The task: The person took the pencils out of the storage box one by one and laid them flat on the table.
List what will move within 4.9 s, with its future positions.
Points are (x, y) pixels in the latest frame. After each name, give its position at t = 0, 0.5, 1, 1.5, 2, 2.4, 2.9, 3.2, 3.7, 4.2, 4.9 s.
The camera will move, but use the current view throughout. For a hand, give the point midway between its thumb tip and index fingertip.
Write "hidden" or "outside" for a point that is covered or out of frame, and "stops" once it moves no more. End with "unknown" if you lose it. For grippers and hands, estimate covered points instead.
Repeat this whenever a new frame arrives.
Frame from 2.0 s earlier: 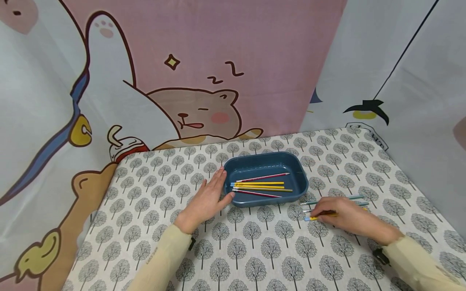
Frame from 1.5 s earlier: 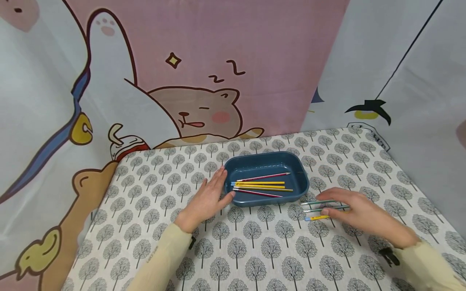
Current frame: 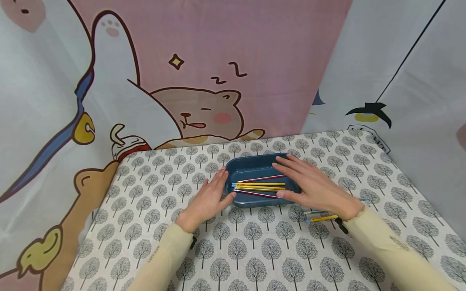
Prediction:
right hand: (281, 180) (267, 174) (257, 170) (251, 171) (248, 172) (248, 176) (249, 178) (251, 179) (253, 182) stops

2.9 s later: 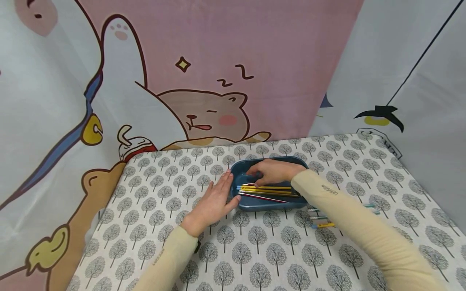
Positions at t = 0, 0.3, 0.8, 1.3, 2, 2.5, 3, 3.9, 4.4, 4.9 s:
red pencil with white eraser: (269, 181) (269, 181) (268, 181) (269, 182) (269, 183) (270, 180) (272, 176) (278, 172) (285, 175) (295, 182)
right hand: (254, 181) (256, 182) (258, 185) (260, 187) (260, 186) (259, 182) (260, 177) (267, 172) (273, 176) (284, 183)

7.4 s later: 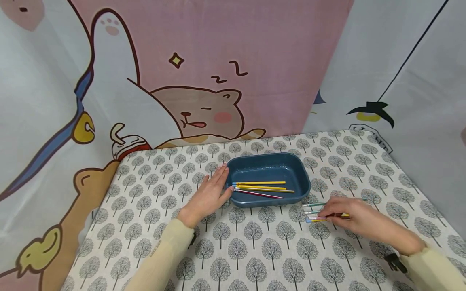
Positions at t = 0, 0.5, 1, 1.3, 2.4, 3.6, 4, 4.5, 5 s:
right hand: (328, 221) (329, 225) (329, 226) (328, 227) (328, 229) (329, 227) (328, 223) (317, 203) (289, 187)

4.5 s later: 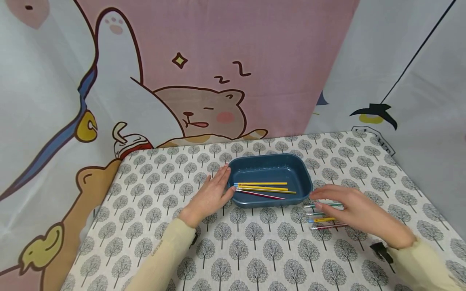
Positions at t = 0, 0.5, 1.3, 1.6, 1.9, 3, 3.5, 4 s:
right hand: (319, 204) (291, 188) (259, 173) (255, 172) (253, 175) (251, 185) (253, 186) (254, 188)

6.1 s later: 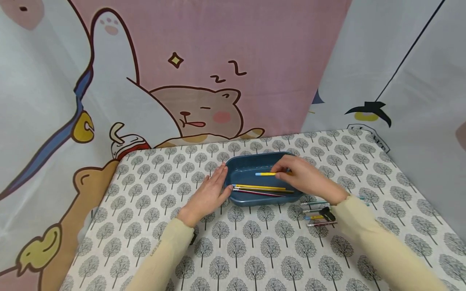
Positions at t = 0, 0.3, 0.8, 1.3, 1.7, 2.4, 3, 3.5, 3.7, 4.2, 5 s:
yellow pencil with blue eraser: (285, 174) (293, 178) (306, 186) (323, 196) (334, 204) (340, 219) (343, 226) stops
right hand: (279, 175) (287, 179) (301, 188) (317, 199) (328, 207) (336, 223) (335, 230) stops

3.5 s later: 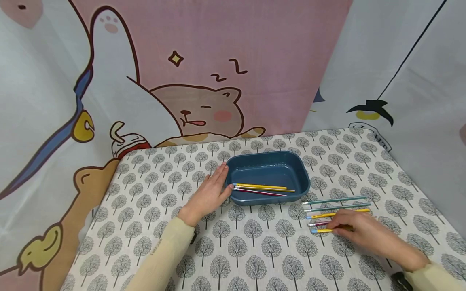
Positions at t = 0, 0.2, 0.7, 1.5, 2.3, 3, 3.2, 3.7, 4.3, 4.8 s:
right hand: (336, 233) (336, 233) (336, 234) (335, 232) (328, 213) (297, 190) (287, 186) (264, 176) (248, 171) (245, 173)

